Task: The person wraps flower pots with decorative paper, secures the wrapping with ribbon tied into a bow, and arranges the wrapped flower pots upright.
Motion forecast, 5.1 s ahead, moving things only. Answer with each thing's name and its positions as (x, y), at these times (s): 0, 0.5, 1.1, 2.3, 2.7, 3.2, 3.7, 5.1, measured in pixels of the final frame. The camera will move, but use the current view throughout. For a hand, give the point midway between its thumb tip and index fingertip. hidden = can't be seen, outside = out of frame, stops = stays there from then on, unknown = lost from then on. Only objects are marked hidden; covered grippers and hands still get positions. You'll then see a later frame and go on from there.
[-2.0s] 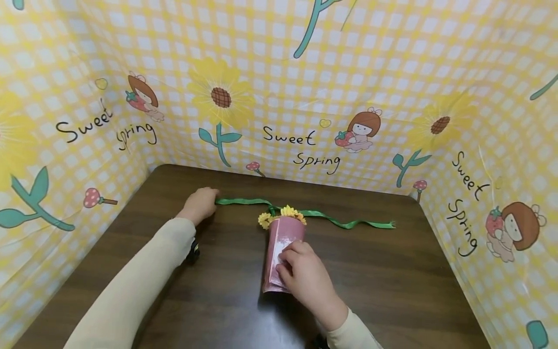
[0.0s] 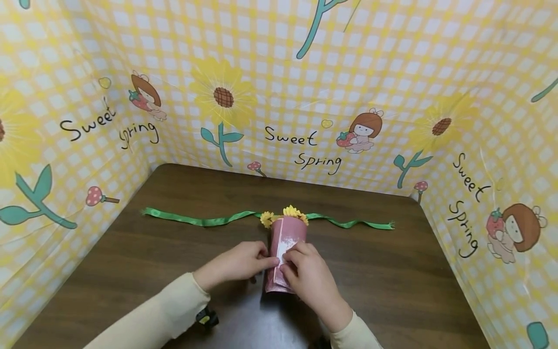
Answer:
yellow flowers wrapped in pink paper: (284, 249) (288, 249) (291, 251) (284, 208) (285, 212) (284, 212) (284, 212) (290, 213)
left hand: (263, 258) (270, 258) (271, 258) (269, 214) (270, 217) (268, 209) (270, 212) (273, 210)
right hand: (273, 262) (279, 258) (290, 259) (281, 215) (281, 217) (284, 210) (284, 210) (290, 214)

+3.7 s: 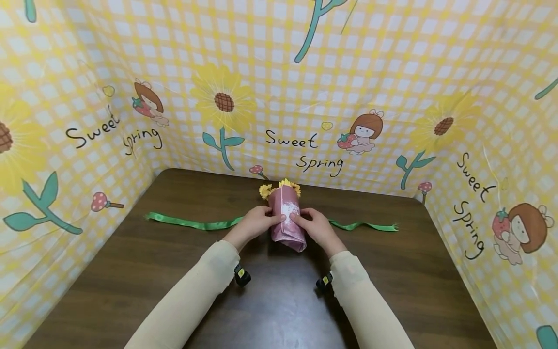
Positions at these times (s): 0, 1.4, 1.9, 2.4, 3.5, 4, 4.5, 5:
yellow flowers wrapped in pink paper: (286, 214) (291, 216) (301, 226) (299, 230) (296, 226) (296, 227) (298, 228) (291, 226)
green satin ribbon: (239, 220) (239, 220) (239, 220) (239, 220) (239, 220) (277, 236) stops
left hand: (272, 215) (275, 213) (284, 222) (281, 230) (278, 228) (189, 217) (176, 224) (184, 222)
right hand: (286, 212) (291, 217) (301, 228) (298, 234) (289, 231) (290, 231) (292, 233) (284, 233)

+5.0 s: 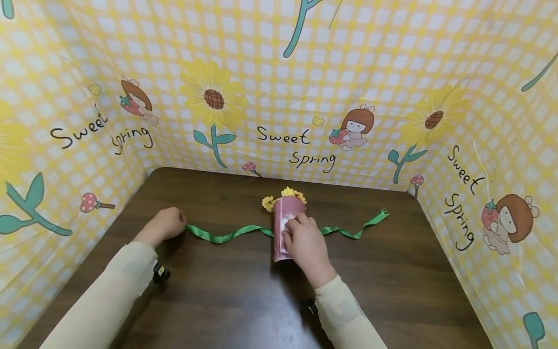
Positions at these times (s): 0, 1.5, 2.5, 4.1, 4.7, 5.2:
green satin ribbon: (265, 231) (293, 212) (293, 216) (296, 222) stops
left hand: (176, 221) (272, 225) (278, 231) (284, 230) stops
right hand: (277, 230) (276, 226) (309, 208) (356, 244) (347, 216) (255, 189)

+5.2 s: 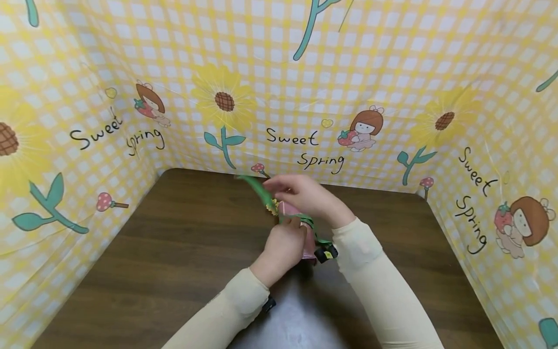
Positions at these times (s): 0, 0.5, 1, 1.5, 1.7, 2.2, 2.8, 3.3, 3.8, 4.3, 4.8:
left hand: (291, 233) (293, 231) (290, 224) (290, 220) (291, 219) (291, 223) (291, 219) (289, 213) stops
right hand: (264, 189) (300, 213) (300, 226) (301, 225) (304, 225) (305, 216) (302, 212) (297, 216) (293, 222) (292, 225) (296, 219)

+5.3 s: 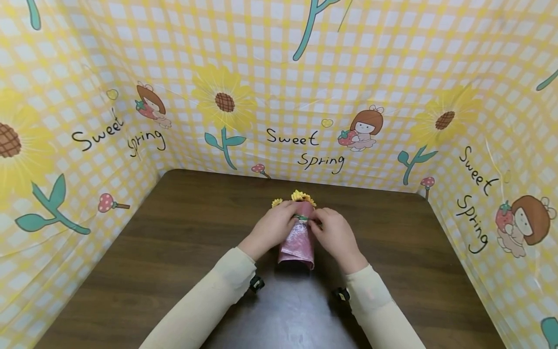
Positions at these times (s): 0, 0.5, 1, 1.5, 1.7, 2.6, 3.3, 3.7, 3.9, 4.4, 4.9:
left hand: (290, 211) (286, 217) (285, 218) (284, 217) (283, 219) (282, 221) (280, 222) (279, 222) stops
right hand: (301, 220) (303, 219) (305, 217) (308, 219) (308, 219) (304, 214) (307, 219) (308, 222) (311, 223) stops

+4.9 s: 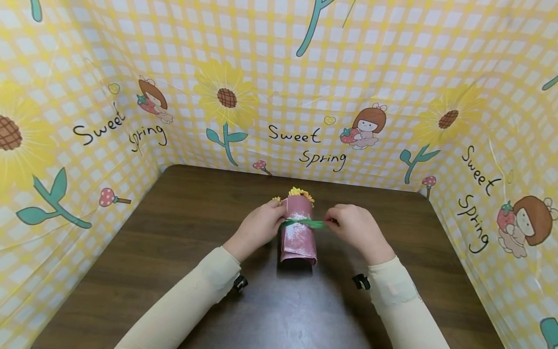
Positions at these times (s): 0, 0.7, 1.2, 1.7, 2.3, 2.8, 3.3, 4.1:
right hand: (316, 223) (318, 220) (323, 226) (304, 228) (308, 222) (312, 223) (316, 224) (313, 228)

